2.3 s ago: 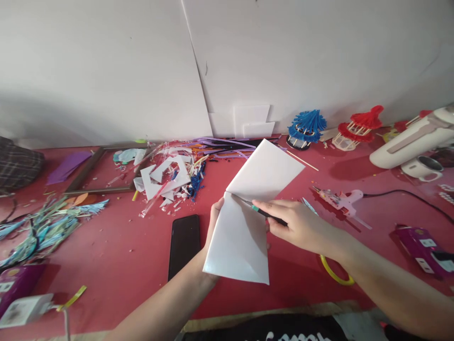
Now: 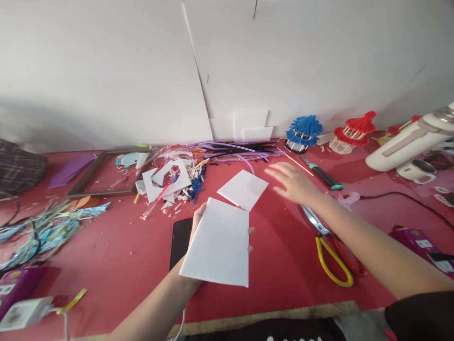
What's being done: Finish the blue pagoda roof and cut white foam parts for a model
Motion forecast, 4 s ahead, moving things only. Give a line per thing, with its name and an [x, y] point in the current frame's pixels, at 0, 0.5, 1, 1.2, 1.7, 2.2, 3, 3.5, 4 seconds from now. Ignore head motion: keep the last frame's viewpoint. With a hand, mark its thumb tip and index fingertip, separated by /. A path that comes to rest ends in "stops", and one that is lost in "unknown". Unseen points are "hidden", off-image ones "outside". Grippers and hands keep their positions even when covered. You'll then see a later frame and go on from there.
white foam rectangle: [219, 243] [214, 245] [212, 229] [219, 220] [258, 126] [248, 128] [253, 145] stops
white foam square: [243, 189] [263, 183] [262, 262] stops
left hand: [209, 209]/[238, 212] [195, 209]/[230, 206] [190, 198]/[210, 202] [197, 190]/[216, 193] [252, 226]/[251, 209] [264, 273]/[262, 231] [192, 168]/[191, 161] [188, 156]/[187, 152] [217, 185]/[221, 181]
right hand: [277, 186]/[268, 172] [270, 176]/[268, 168] [267, 185]/[269, 189] [265, 178]/[266, 200] [264, 128]/[265, 122] [247, 128]/[243, 121] [275, 157]/[269, 154] [305, 200]/[301, 195] [304, 247]/[301, 233]

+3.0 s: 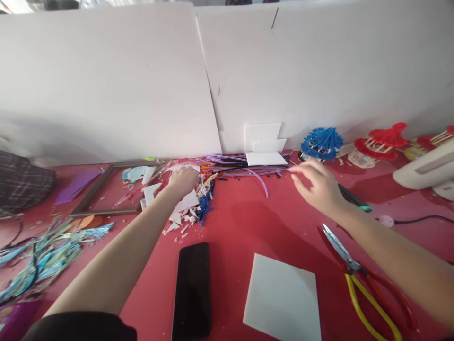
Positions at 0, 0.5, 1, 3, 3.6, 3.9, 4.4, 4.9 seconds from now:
black and teal utility knife: [349, 196] [349, 196] [349, 196] hidden [313, 252] stops
white foam square: [283, 297] [283, 297] [283, 297] [275, 278] [271, 287] [271, 286] [270, 286] [267, 273]
scissors with yellow and red handles: [358, 279] [358, 279] [356, 270] [319, 222] stops
pink hot glue gun: [379, 221] [379, 221] [379, 221] [379, 221] [370, 228] [374, 207] [390, 188] [358, 214]
left hand: [202, 182]/[200, 175] [198, 171]/[197, 166] [232, 208]/[235, 202] [288, 332]/[292, 286] [279, 319]/[285, 302] [280, 321]/[286, 301] [277, 320]/[284, 301] [287, 324]/[276, 272]
right hand: [296, 176]/[289, 172] [335, 229]/[329, 222] [335, 285]/[330, 266] unknown

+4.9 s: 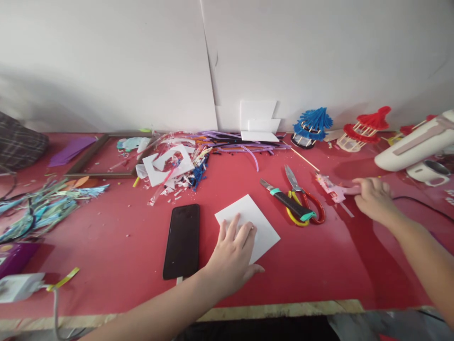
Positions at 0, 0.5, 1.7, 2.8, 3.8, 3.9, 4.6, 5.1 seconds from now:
black and teal utility knife: [288, 202] [288, 202] [288, 202] [288, 202] [288, 202] [288, 202] [288, 202] [275, 187]
white foam square: [248, 230] [249, 238] [255, 248] [264, 259] stops
scissors with yellow and red handles: [301, 194] [298, 190] [290, 176] stops
left hand: [261, 271]/[256, 231] [254, 276]/[259, 242] [253, 226]/[251, 223] [268, 280]/[261, 236] [270, 280]/[262, 237] [271, 280]/[262, 238] [268, 278]/[263, 235] [269, 278]/[261, 239]
right hand: [347, 185]/[350, 177] [290, 209]/[289, 195] [261, 226]/[253, 224] [255, 222]/[254, 225] [259, 220]/[254, 224] [259, 220]/[255, 223] [259, 220]/[255, 224] [273, 192]/[278, 180]

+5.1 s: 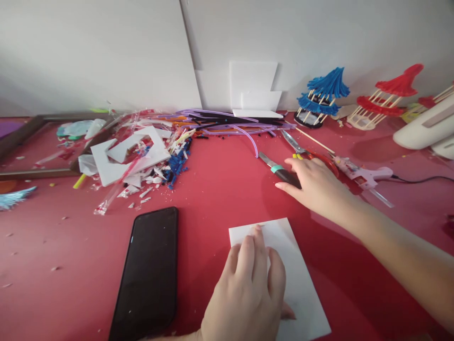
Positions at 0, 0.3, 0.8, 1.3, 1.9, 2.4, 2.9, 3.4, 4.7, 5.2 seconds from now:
black and teal utility knife: [287, 175] [292, 171] [362, 119] [350, 162] [348, 195] [328, 207] [328, 207] [332, 208] [335, 208] [340, 206]
left hand: [287, 309]/[271, 252] [289, 307]/[274, 252] [294, 301]/[272, 252] [293, 304]/[272, 252] stops
right hand: [280, 183]/[285, 167] [295, 179]/[294, 183] [331, 138]/[318, 110] [311, 163]/[295, 172] [275, 202]/[273, 199] [267, 225]/[265, 220] [269, 228]/[266, 222] [269, 229]/[266, 224] [275, 228]/[272, 224] [279, 227]/[275, 223]

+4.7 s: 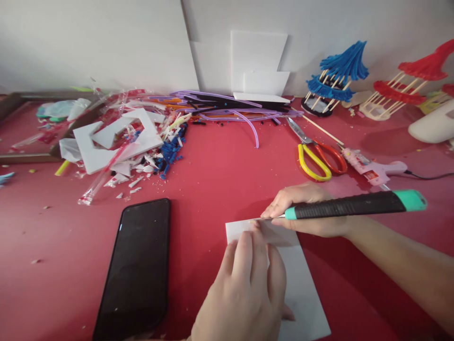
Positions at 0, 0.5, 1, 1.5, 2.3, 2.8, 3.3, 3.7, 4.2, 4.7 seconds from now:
black and teal utility knife: [344, 206] [350, 204] [357, 207] [360, 208] [369, 203] [351, 207] [351, 191] [355, 196] [354, 192] [356, 205]
white foam square: [276, 278] [276, 278] [276, 278] [276, 278] [276, 278] [275, 277] [277, 283] [277, 283] [279, 286] [266, 262]
right hand: [275, 224]/[273, 220] [279, 223]/[275, 219] [282, 223]/[278, 220] [285, 222]/[282, 221] [287, 206]/[284, 206] [275, 220]/[271, 217] [278, 199]/[276, 198] [278, 196]/[275, 192] [279, 195]/[275, 193] [286, 178]/[276, 172]

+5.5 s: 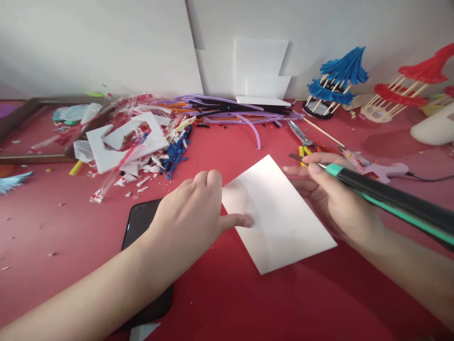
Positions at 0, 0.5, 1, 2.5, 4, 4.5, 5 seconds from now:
black and teal utility knife: [383, 197] [376, 220] hidden [336, 231] [306, 269] [308, 271] [359, 243]
white foam square: [277, 215] [270, 197] [276, 168] [267, 260] [277, 277] stops
left hand: [249, 221]/[213, 200] [247, 193]/[225, 184] [219, 179]/[228, 188] [235, 220]/[247, 223] [274, 288]/[272, 247] [269, 280]/[274, 246] [275, 291]/[272, 250]
right hand: [307, 167]/[305, 163] [294, 177]/[302, 169] unknown

